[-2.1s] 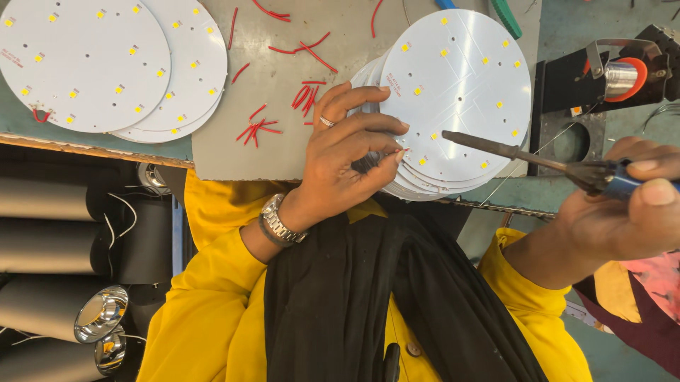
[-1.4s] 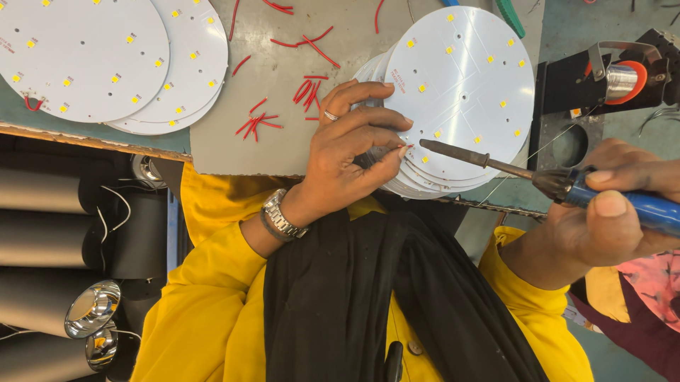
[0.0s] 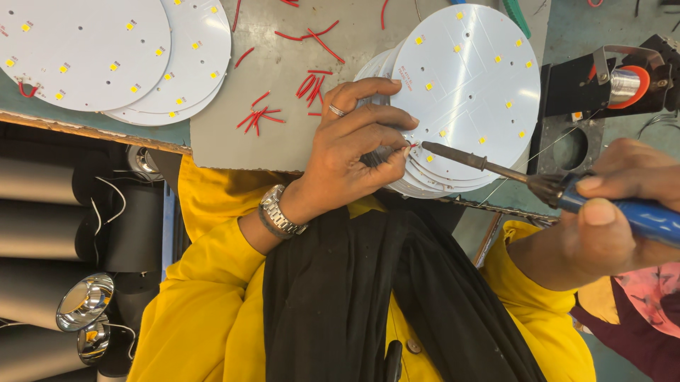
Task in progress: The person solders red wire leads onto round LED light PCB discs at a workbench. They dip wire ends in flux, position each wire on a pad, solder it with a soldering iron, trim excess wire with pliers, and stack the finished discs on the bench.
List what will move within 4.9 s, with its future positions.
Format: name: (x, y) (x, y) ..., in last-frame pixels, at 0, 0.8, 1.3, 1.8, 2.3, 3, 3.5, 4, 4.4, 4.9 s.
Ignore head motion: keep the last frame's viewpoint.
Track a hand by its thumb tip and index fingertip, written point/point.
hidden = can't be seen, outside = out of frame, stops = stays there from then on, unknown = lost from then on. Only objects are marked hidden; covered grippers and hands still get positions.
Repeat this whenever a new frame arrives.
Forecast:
blue-handled soldering iron: (552, 190) (565, 189) (550, 185) (573, 187) (583, 133) (535, 116) (534, 111) (534, 112) (534, 104) (575, 146)
round white LED disc: (465, 92) (465, 92) (465, 92) (465, 92) (465, 92) (475, 91) (475, 86) (479, 88) (479, 82) (478, 89)
short red wire lead: (411, 144) (412, 145) (412, 144) (413, 146) (420, 147) (420, 143) (419, 142) (422, 140) (423, 121) (418, 131)
left hand: (404, 150)/(394, 148) (406, 152)/(397, 150) (405, 150)/(395, 150) (404, 153)/(396, 149) (402, 153)/(397, 149) (402, 160)/(405, 149) (402, 152)/(393, 151) (403, 145)/(393, 147) (413, 126)/(404, 124) (407, 134)/(396, 119)
right hand: (600, 197)/(604, 185) (610, 209)/(609, 191) (588, 197)/(596, 181) (619, 205)/(614, 200) (591, 184)/(610, 150) (502, 154)/(526, 134) (502, 148)/(525, 129) (504, 150)/(527, 133) (511, 143)/(528, 121) (545, 169)/(572, 148)

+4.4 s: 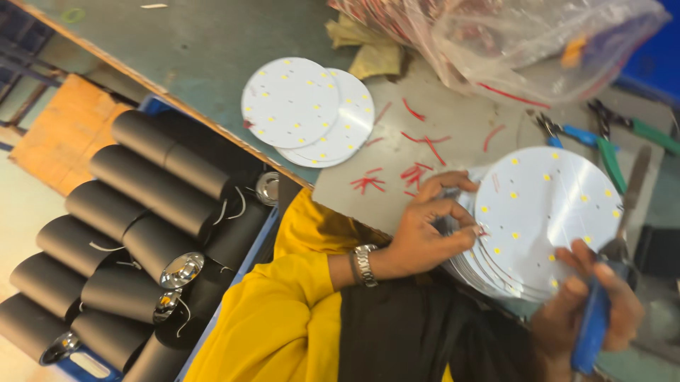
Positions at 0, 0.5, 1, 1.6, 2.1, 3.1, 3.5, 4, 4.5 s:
blue-handled soldering iron: (611, 260) (656, 320) outside outside (641, 326) outside outside outside outside
round white LED disc: (548, 220) (545, 225) (530, 228) (515, 233) (521, 238) (533, 242) stops
short red wire lead: (481, 232) (474, 239) (461, 241) (446, 250) (455, 258) (463, 257) stops
thin solder wire strand: (567, 306) (567, 306) (567, 306) (567, 306) (567, 306) (567, 306) (618, 300) (678, 293) (659, 288)
left hand: (475, 237)/(467, 232) (467, 241)/(461, 225) (454, 238)/(446, 218) (430, 242)/(422, 222) (420, 242)/(417, 222) (553, 181)/(557, 168) (622, 248)/(625, 241) (638, 255)/(637, 244) (643, 262)/(640, 252)
right hand: (578, 290)/(604, 276) (614, 331)/(653, 322) (659, 357)/outside outside (655, 321)/(648, 318) outside outside outside outside

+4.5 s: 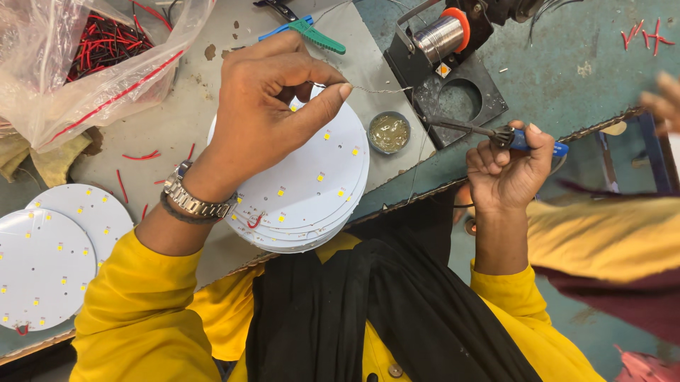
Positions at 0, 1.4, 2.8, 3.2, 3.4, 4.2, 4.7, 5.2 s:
blue-handled soldering iron: (508, 138) (508, 136) (527, 102) (454, 107) (444, 110) (439, 112) (441, 116) (434, 124)
short red wire lead: (255, 223) (255, 223) (255, 223) (255, 223) (250, 205) (255, 201) stops
thin solder wire strand: (380, 90) (394, 167) stops
left hand: (342, 91)/(335, 85) (332, 67)/(329, 59) (204, 136)/(190, 120) (260, 216)/(243, 208) (268, 204)/(233, 190) (269, 201)/(236, 181) stops
right hand: (534, 129)/(516, 130) (530, 123)/(511, 129) (580, 113)/(528, 105) (508, 97)/(479, 103) (494, 94)/(473, 101) (485, 98)/(467, 101) (486, 104)/(469, 104) (487, 116)/(465, 111)

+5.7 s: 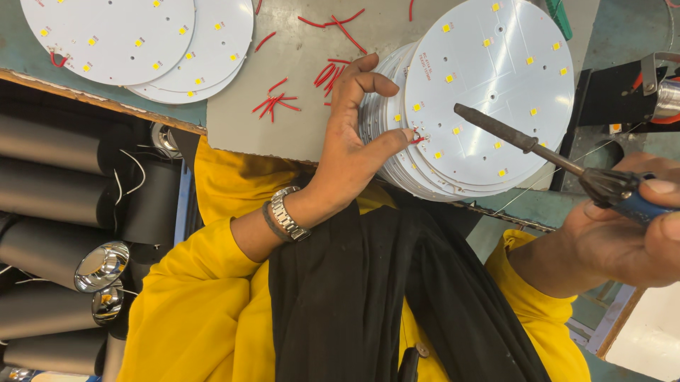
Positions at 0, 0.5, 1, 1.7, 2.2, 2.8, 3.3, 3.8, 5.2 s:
blue-handled soldering iron: (606, 188) (590, 186) (593, 187) (556, 184) (547, 182) (564, 177) (560, 176) (547, 173) (549, 172)
right hand: (666, 216)/(645, 191) (654, 217)/(635, 202) (658, 220)/(644, 209) (610, 203)/(602, 181) (589, 196)/(587, 176) (611, 203)/(596, 170) (601, 201)/(591, 169) (584, 190)/(581, 163) (584, 186)/(578, 159)

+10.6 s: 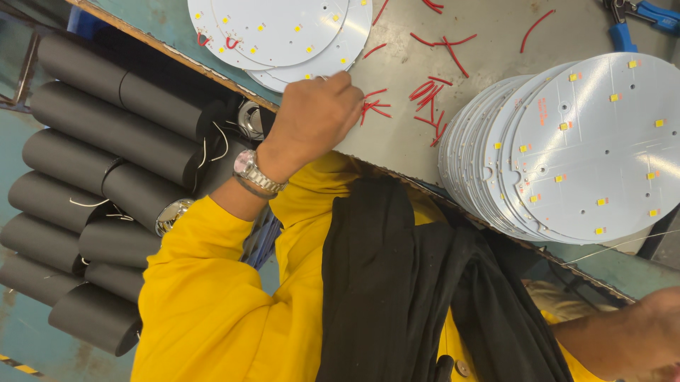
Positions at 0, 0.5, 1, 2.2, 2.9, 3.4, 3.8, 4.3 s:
short red wire lead: (363, 103) (377, 93) hidden hidden (357, 135) (436, 112) (534, 84) (537, 98)
blue-handled cutting pliers: (634, 17) (634, 17) (634, 17) (634, 17) hidden hidden outside outside
left hand: (357, 105)/(350, 105) (369, 99)/(377, 103) (339, 110)/(342, 108) (371, 116)/(373, 121) (352, 135)/(353, 134) (428, 100)/(433, 99) (521, 93)/(526, 93) (520, 105)/(526, 102)

